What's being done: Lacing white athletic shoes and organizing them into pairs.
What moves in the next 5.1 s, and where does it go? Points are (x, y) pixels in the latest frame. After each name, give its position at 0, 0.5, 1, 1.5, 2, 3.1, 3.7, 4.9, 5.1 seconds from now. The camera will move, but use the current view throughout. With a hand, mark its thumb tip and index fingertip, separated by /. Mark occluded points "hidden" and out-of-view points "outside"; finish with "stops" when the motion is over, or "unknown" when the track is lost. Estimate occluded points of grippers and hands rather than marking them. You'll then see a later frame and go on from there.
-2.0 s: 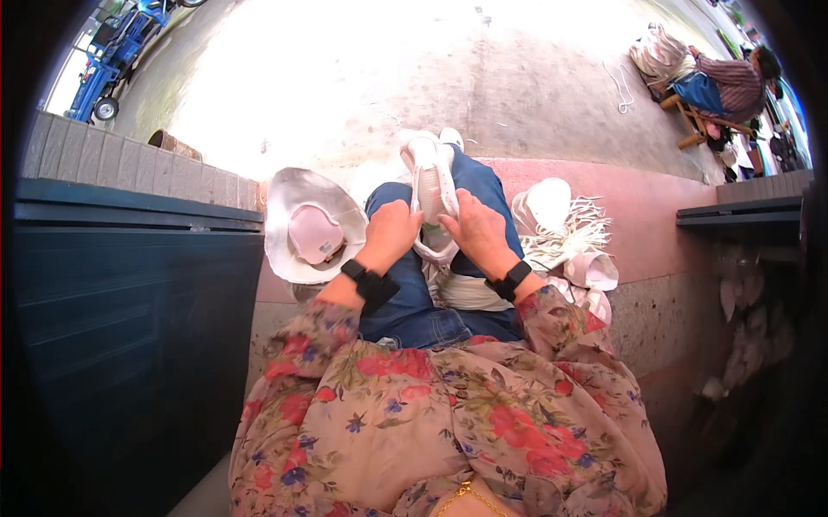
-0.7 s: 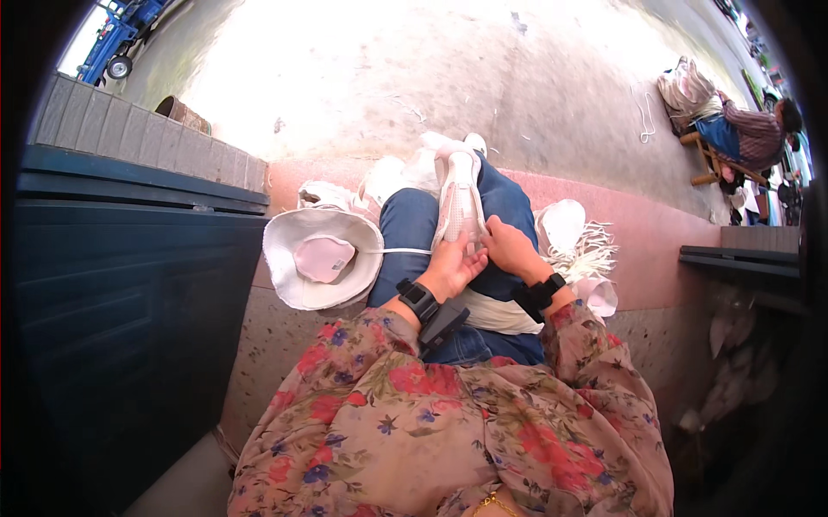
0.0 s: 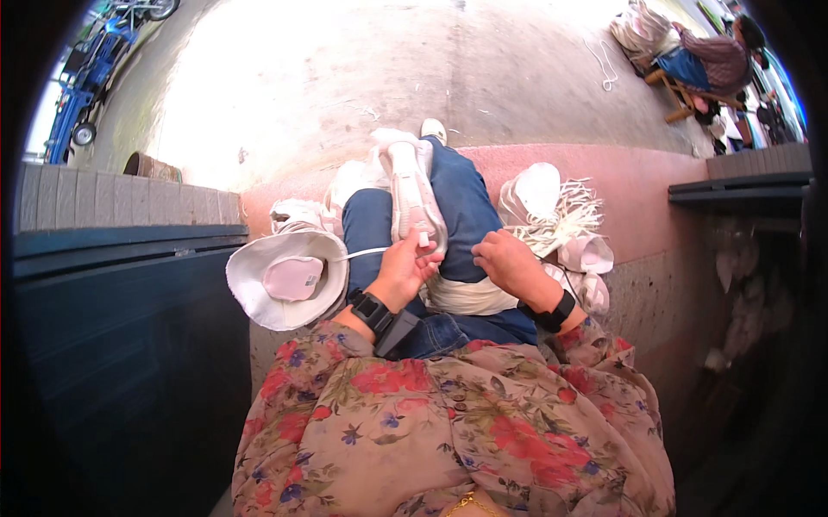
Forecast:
white shoelace: hidden hidden (493, 267) (477, 243) (421, 241) (410, 177) (412, 176) (322, 161) (230, 199)
left hand: (413, 227)/(426, 236) (446, 272)/(444, 276) (485, 279)/(479, 274) (418, 259)/(419, 273) (411, 241)/(414, 255) (409, 179)/(397, 184) (409, 177)/(398, 182) (59, 180)/(57, 180) (36, 269)/(37, 259)
right hand: (480, 261)/(479, 255) (509, 269)/(503, 265) (509, 269)/(506, 266) (540, 236)/(536, 229) (431, 245)/(434, 248) (426, 174)/(426, 179) (425, 174)/(423, 175) (432, 181)/(431, 167) (445, 180)/(447, 169)

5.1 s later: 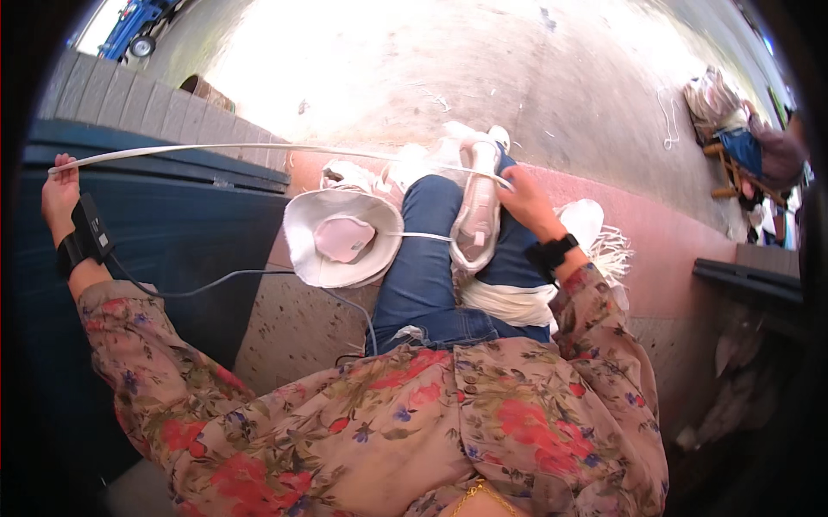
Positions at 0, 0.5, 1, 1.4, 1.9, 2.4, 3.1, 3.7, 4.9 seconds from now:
white shoelace: (291, 147) (428, 181) (513, 172) (458, 164) (488, 176) (477, 175) (462, 173) (474, 172) (482, 191)
left hand: (57, 167)/(61, 157) (194, 57)/(201, 57) (297, 54)/(312, 28) (316, 103)/(322, 105) (474, 182)/(473, 186) (472, 177)/(476, 180) (453, 177)/(452, 163) (476, 189)/(468, 188) (438, 305)/(420, 302)
right hand: (503, 189)/(506, 179) (758, 252)/(759, 257) (768, 303)/(771, 288) (671, 206)/(662, 212) (496, 197)/(494, 195) (487, 182)/(484, 182) (471, 190)/(482, 187) (482, 187)/(480, 185) (489, 194)/(486, 182)

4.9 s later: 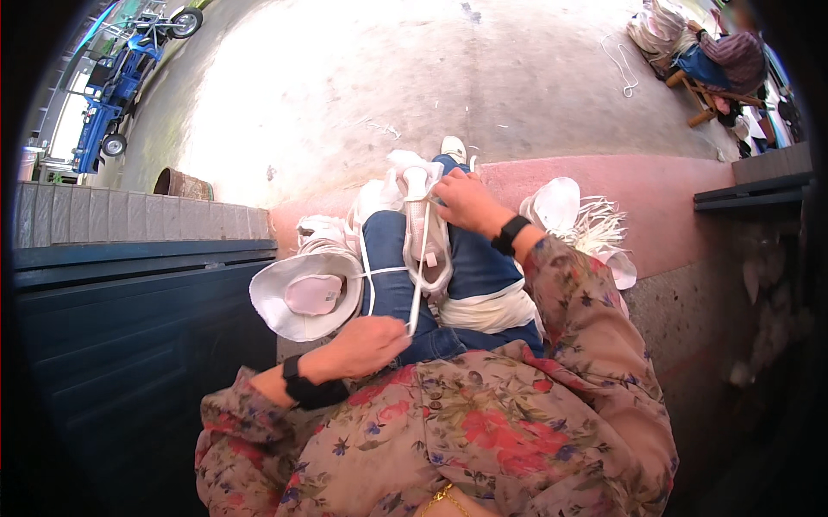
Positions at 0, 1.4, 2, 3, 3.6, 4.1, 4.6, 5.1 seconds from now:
white and pink athletic shoe upper: (424, 230) (416, 229) (421, 231) (429, 230) (427, 239) (428, 241) (399, 197) (423, 237)
white shoelace: (426, 213) (432, 208) (406, 203) (418, 199) (407, 199) (404, 199) (461, 220) (414, 205)
left hand: (406, 330)/(392, 331) (385, 168)/(378, 173) (396, 212)/(395, 216) (415, 204)/(411, 211) (412, 208)/(411, 208) (408, 206)/(410, 204) (445, 229)/(454, 214) (422, 217)/(423, 218)
right hand: (440, 212)/(434, 201) (704, 304)/(692, 306) (414, 200)/(420, 193) (426, 193)/(435, 198) (415, 211)/(419, 211) (413, 211)/(414, 207) (477, 223)/(482, 234) (431, 206)/(421, 208)

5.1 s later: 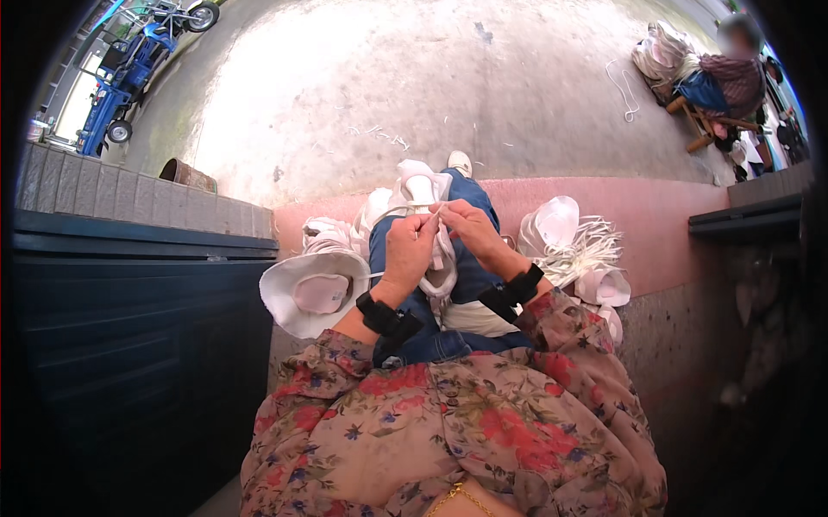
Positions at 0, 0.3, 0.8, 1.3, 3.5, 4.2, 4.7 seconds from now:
white shoelace: (427, 208) (426, 207) (433, 212) (417, 204) (496, 205) (453, 211) (460, 209)
left hand: (435, 219)/(435, 221) (438, 228)/(434, 223) (416, 204)/(407, 203) (402, 196)/(408, 188) (429, 199)/(425, 199) (423, 191)/(421, 189) (427, 204)/(431, 198)
right hand: (443, 209)/(433, 212) (440, 214)/(425, 216) (445, 231)/(446, 237) (444, 251)/(443, 250) unknown

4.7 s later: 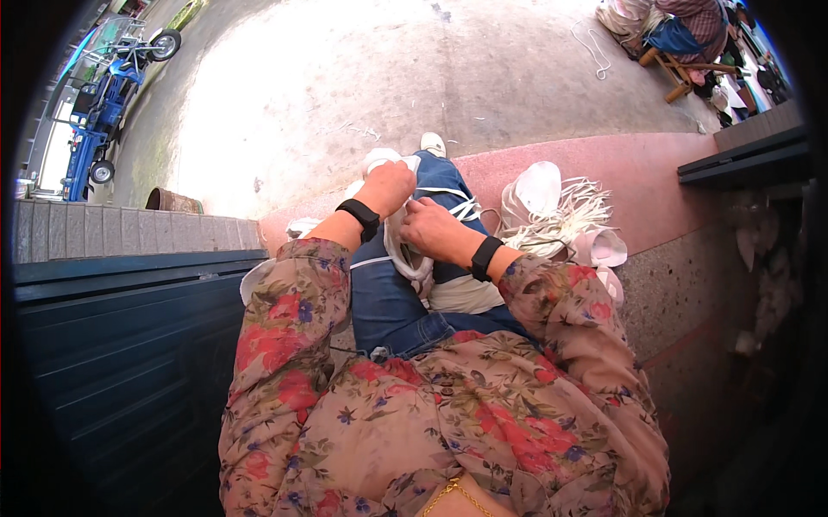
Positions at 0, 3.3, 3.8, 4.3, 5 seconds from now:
white shoelace: (431, 190) hidden (460, 95) outside (373, 191)
left hand: (398, 190)/(402, 183) (360, 149)/(367, 161) (386, 169)/(373, 170) (406, 167)/(403, 152) (121, 205)/(121, 216)

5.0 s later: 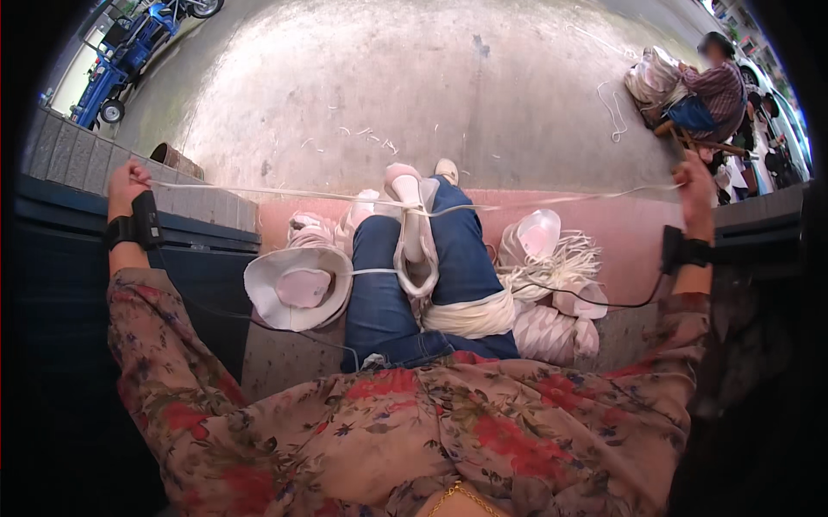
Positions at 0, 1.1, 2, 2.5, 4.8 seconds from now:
left hand: (140, 145)/(137, 157) (396, 225)/(396, 225) (408, 228)/(404, 224) (409, 222)/(408, 216) (405, 227)/(403, 221)
right hand: (687, 162)/(683, 150) (438, 224)/(437, 224) (424, 228)/(439, 225) (440, 224)/(439, 222) (414, 230)/(415, 229)

